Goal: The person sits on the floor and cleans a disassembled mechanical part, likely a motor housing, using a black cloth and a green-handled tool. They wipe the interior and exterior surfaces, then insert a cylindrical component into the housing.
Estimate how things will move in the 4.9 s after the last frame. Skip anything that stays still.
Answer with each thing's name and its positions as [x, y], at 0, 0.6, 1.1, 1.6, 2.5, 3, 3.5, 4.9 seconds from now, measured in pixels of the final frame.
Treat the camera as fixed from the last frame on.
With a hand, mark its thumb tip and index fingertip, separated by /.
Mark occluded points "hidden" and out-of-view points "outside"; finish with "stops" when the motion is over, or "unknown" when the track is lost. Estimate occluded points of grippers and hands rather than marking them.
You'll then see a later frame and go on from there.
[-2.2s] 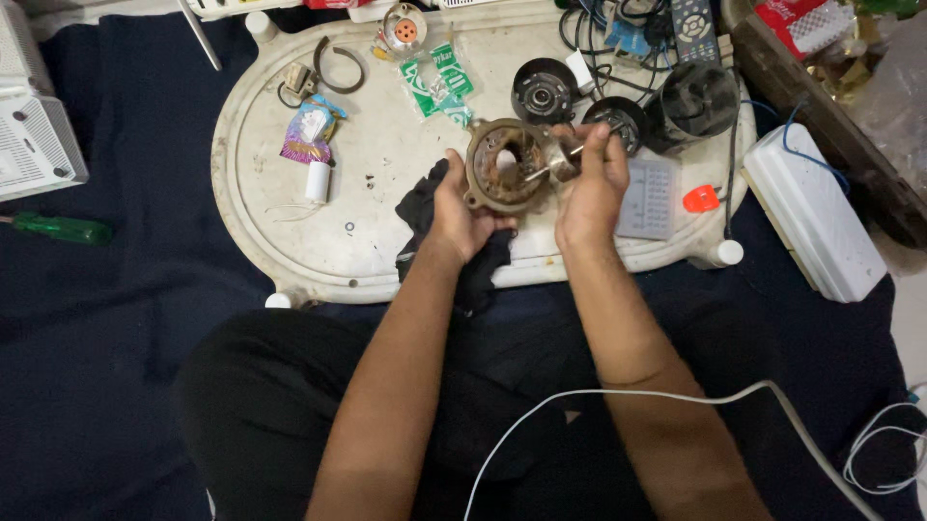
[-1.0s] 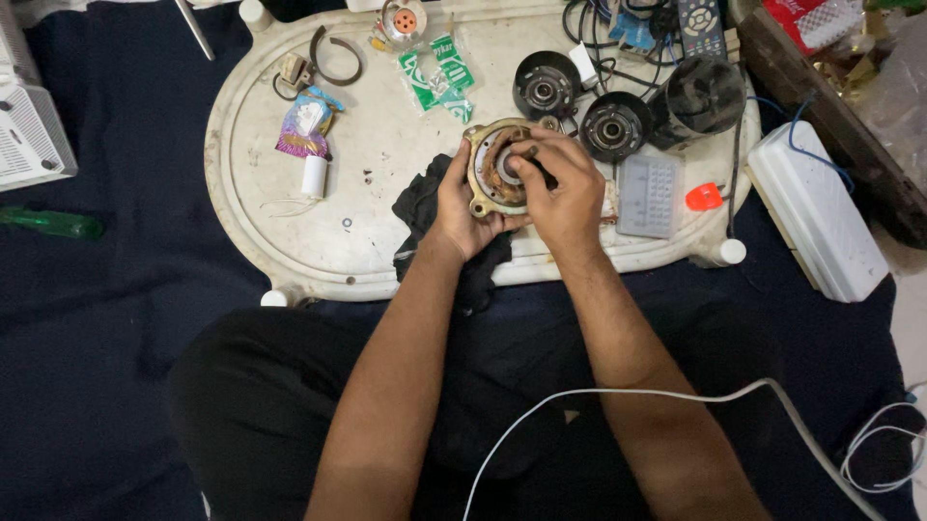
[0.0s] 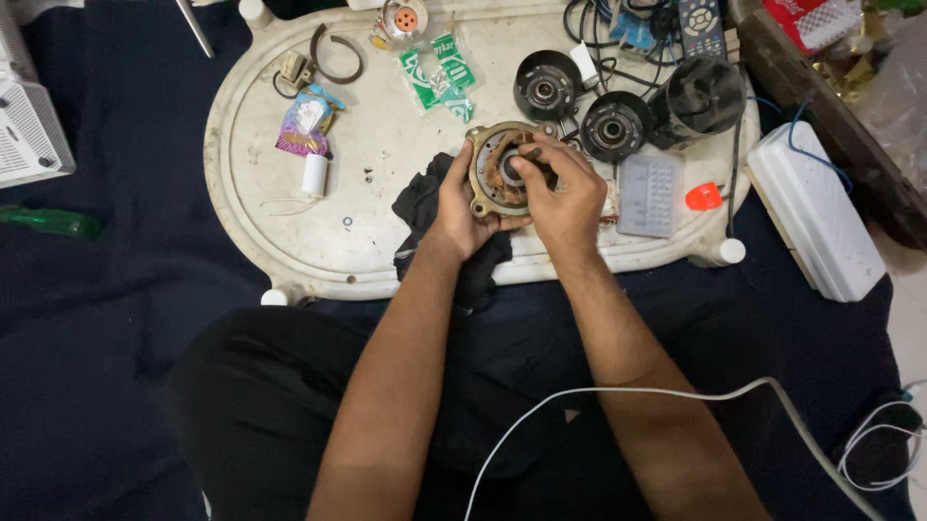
round metal motor housing with copper windings: [510, 168] [506, 169] [512, 170] [509, 170] [531, 159] [505, 160] stops
left hand: [463, 142]/[517, 149] [456, 148]/[509, 155] [462, 146]/[513, 155] [462, 147]/[512, 152] [530, 172]/[486, 143] [473, 165]/[470, 159] [471, 160]/[468, 168] [470, 154]/[470, 182]
right hand: [519, 160]/[529, 148] [524, 158]/[528, 139] [512, 162]/[525, 152] [507, 166]/[513, 152] [555, 159]/[554, 140] [538, 156]/[536, 150] [543, 149]/[540, 154] [545, 150]/[540, 171]

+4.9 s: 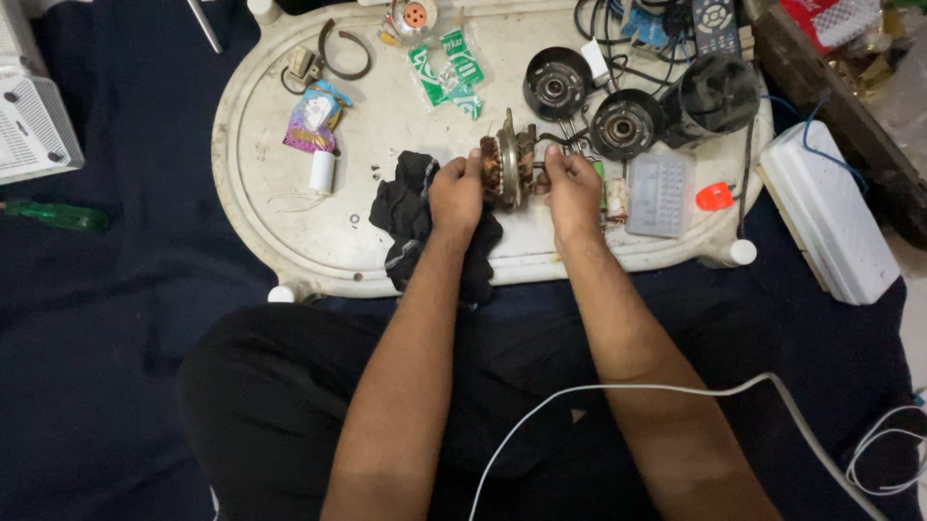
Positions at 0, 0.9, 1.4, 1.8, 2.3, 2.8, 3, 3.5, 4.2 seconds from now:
small light-green screwdriver: [600, 181] [600, 181] [600, 181] [600, 181] [593, 175] [598, 115] [578, 119] [527, 130] [527, 135]
left hand: [475, 154]/[475, 182] [501, 169]/[505, 159] [491, 159]/[505, 159] [485, 154]/[501, 160] [478, 164]/[492, 165] [503, 165]/[505, 165] [507, 165]/[505, 165] stops
right hand: [551, 149]/[545, 170] [519, 172]/[519, 141] [505, 164]/[509, 149] [499, 165]/[503, 154] [583, 181]/[596, 161] [603, 109]/[636, 79] [583, 115]/[613, 76] [524, 138]/[537, 103] [531, 138]/[539, 105]

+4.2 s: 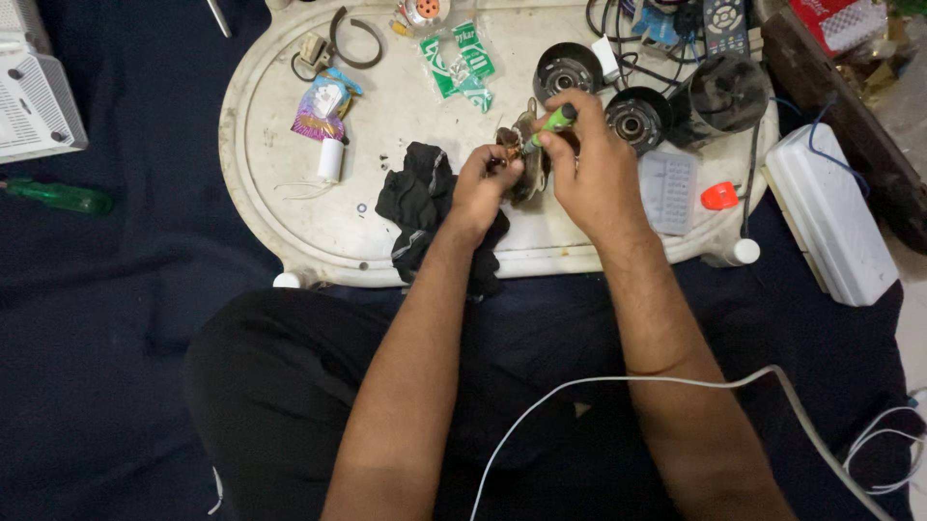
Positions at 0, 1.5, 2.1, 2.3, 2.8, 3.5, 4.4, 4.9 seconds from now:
round metal motor housing with copper windings: [526, 158] [524, 156] [529, 156] [530, 154] [522, 156] [512, 164] [508, 162] [503, 162]
cylindrical metal rotor with shaft: hidden hidden hidden hidden [533, 154] [526, 157] [579, 149] [586, 150]
small light-green screwdriver: [549, 129] [545, 114] [579, 112] [582, 107] [569, 169] hidden [572, 187] [572, 187]
left hand: [519, 166]/[515, 157] [526, 160]/[521, 158] [521, 159]/[519, 155] [522, 161]/[519, 156] [508, 160]/[509, 155] [477, 168]/[501, 158] [477, 150]/[465, 172] [469, 153]/[457, 168]
right hand: [548, 133]/[558, 100] [546, 129]/[551, 103] [563, 127]/[570, 98] [571, 120]/[581, 90] [559, 181]/[573, 173] [548, 153]/[547, 145] [589, 127]/[609, 137] [605, 133]/[608, 125]

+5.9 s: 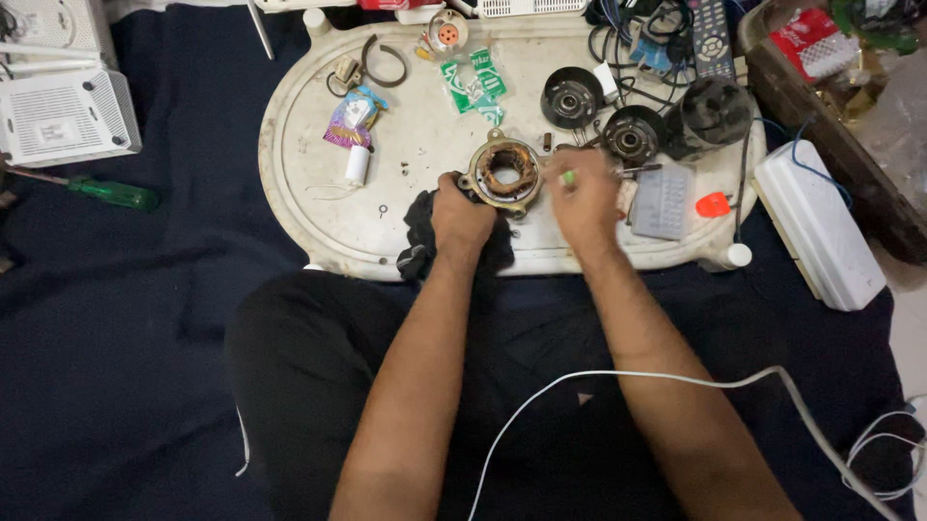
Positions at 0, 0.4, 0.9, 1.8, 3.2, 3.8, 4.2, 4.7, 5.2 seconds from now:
round metal motor housing with copper windings: [505, 171] [505, 171] [508, 167] [506, 172] [544, 170] [544, 170] [541, 170] [516, 160] [510, 155]
black cloth: [435, 234] [499, 238] [546, 185] [536, 221] [714, 160] [708, 198] stops
left hand: [483, 198]/[452, 177] [488, 184]/[500, 189] [526, 208]/[490, 139] [507, 204]/[484, 147] [676, 189]/[697, 140] [650, 184]/[668, 135] [541, 189]/[532, 151] [542, 194]/[538, 149] [531, 194]/[532, 144]
right hand: [546, 169]/[550, 161] [490, 245]/[487, 189] [557, 171]/[559, 150] [542, 190]/[548, 170] [697, 157]/[736, 132] [668, 144]/[669, 129] [545, 183]/[548, 163] [568, 158]/[574, 129] [561, 139]/[558, 124]

